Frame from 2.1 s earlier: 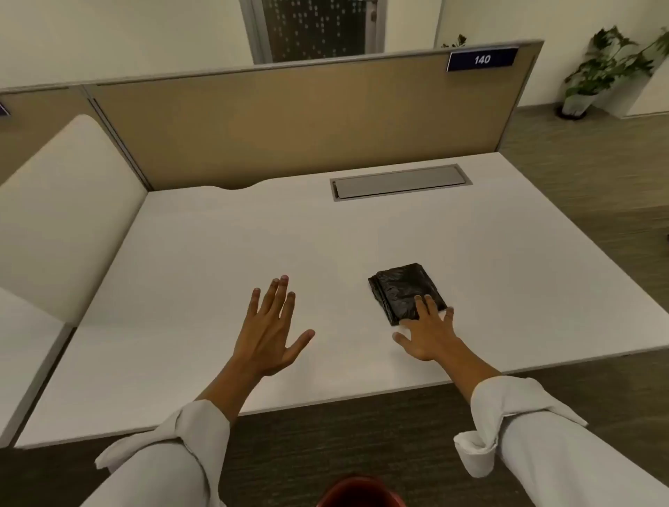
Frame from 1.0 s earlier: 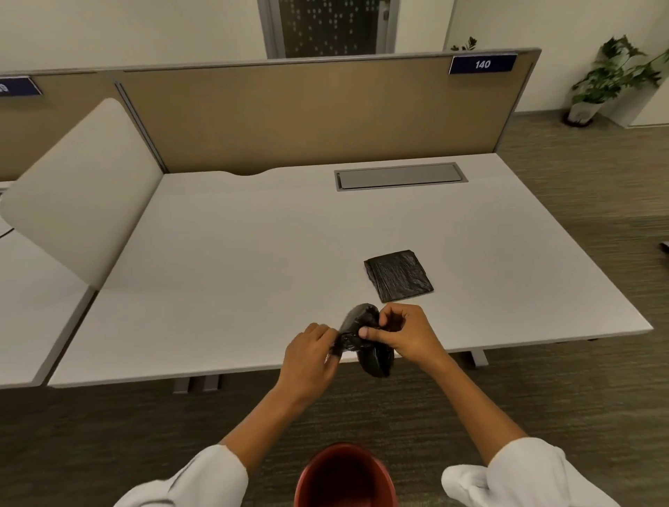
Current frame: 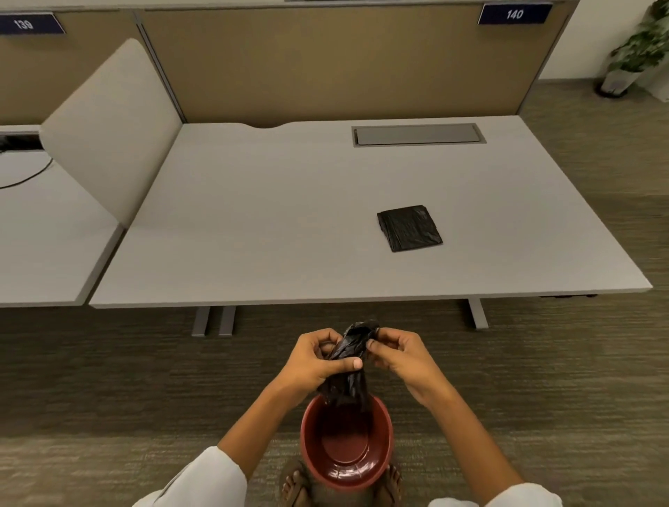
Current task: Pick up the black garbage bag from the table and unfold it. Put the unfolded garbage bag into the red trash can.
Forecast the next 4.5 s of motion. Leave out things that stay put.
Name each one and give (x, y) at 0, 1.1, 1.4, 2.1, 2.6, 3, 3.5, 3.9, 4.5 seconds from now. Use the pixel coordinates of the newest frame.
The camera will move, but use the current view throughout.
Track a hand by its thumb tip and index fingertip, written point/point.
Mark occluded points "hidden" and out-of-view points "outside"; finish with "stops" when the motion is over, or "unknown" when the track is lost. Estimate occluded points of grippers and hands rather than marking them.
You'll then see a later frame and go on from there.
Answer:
black garbage bag: (349, 366) (356, 393) (366, 398) (360, 398) (332, 399) (331, 403) (339, 409) (342, 411) (343, 394)
left hand: (361, 366)/(349, 354) (368, 369)/(345, 369) (344, 376)/(341, 369) (291, 403)/(282, 396) (280, 411)/(266, 421) (269, 421)/(285, 395) (291, 431)/(292, 396) (297, 435)/(297, 390) (300, 404)/(308, 376)
right hand: (367, 344)/(359, 337) (370, 414)/(400, 398) (382, 408)/(402, 403) (411, 373)/(412, 369) (405, 389)/(411, 391) (410, 406)/(381, 406) (378, 418)/(395, 398) (388, 410)/(387, 400) (383, 400)/(377, 380)

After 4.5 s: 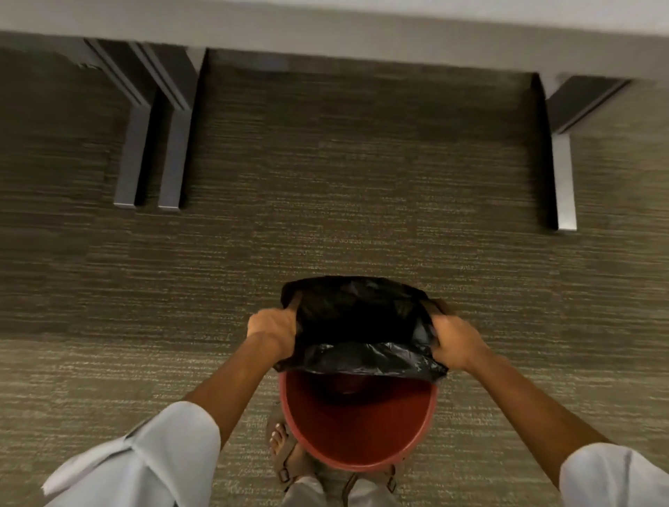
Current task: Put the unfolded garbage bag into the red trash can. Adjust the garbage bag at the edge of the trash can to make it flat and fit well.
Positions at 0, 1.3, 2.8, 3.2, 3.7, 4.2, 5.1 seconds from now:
black garbage bag: (361, 326) (356, 383) (358, 381) (357, 376) (356, 375) (354, 374) (358, 378)
left hand: (280, 336)/(296, 289) (282, 399)/(278, 405) (288, 446)/(290, 433) (280, 431)/(288, 419) (285, 417)/(288, 409) (270, 373)/(285, 370) (271, 375)/(282, 376)
right hand: (431, 342)/(420, 305) (429, 444)/(417, 433) (403, 458)/(400, 453) (405, 444)/(405, 430) (409, 448)/(403, 438) (426, 422)/(413, 414) (433, 398)/(426, 396)

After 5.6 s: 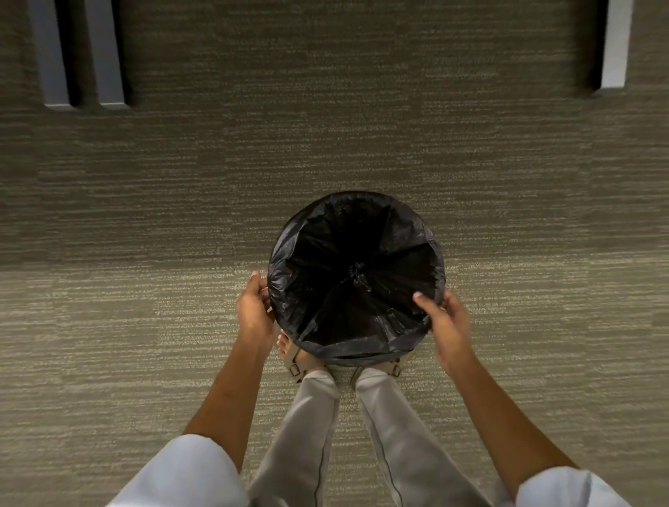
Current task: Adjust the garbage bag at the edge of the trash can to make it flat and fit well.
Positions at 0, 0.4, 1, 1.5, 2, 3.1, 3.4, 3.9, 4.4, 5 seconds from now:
left hand: (259, 275)/(274, 288) (255, 280)/(271, 288) (348, 382)/(345, 373) (347, 370)/(347, 364) (354, 365)/(348, 367) (305, 344)/(330, 333) (298, 334)/(321, 328) (290, 335)/(316, 328) (291, 332)/(315, 329) (291, 338)/(314, 342)
right hand: (415, 295)/(420, 293) (424, 297)/(419, 290) (405, 359)/(406, 353) (396, 362)/(401, 355) (393, 361)/(404, 356) (411, 345)/(401, 334) (410, 334)/(404, 328) (417, 332)/(407, 327) (418, 333)/(411, 327) (411, 335)/(407, 331)

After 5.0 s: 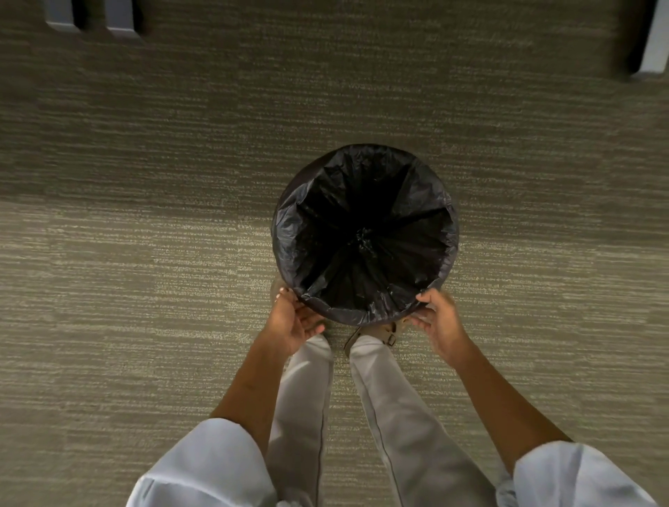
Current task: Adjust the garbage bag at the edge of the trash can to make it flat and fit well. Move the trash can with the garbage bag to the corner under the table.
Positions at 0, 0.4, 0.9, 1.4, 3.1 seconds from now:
black garbage bag: (365, 234) (364, 232) (365, 235) (370, 234) outside
red trash can: (365, 236) (365, 236) (365, 236) (371, 236) (661, 53)
left hand: (293, 292)/(316, 298) (252, 217)/(269, 221) (255, 210)/(287, 226) (266, 210)/(289, 230) (353, 144)/(361, 165)
right hand: (417, 297)/(413, 294) (340, 279)/(354, 261) (503, 278)/(504, 273) (447, 258)/(438, 254) (629, 125)/(629, 120)

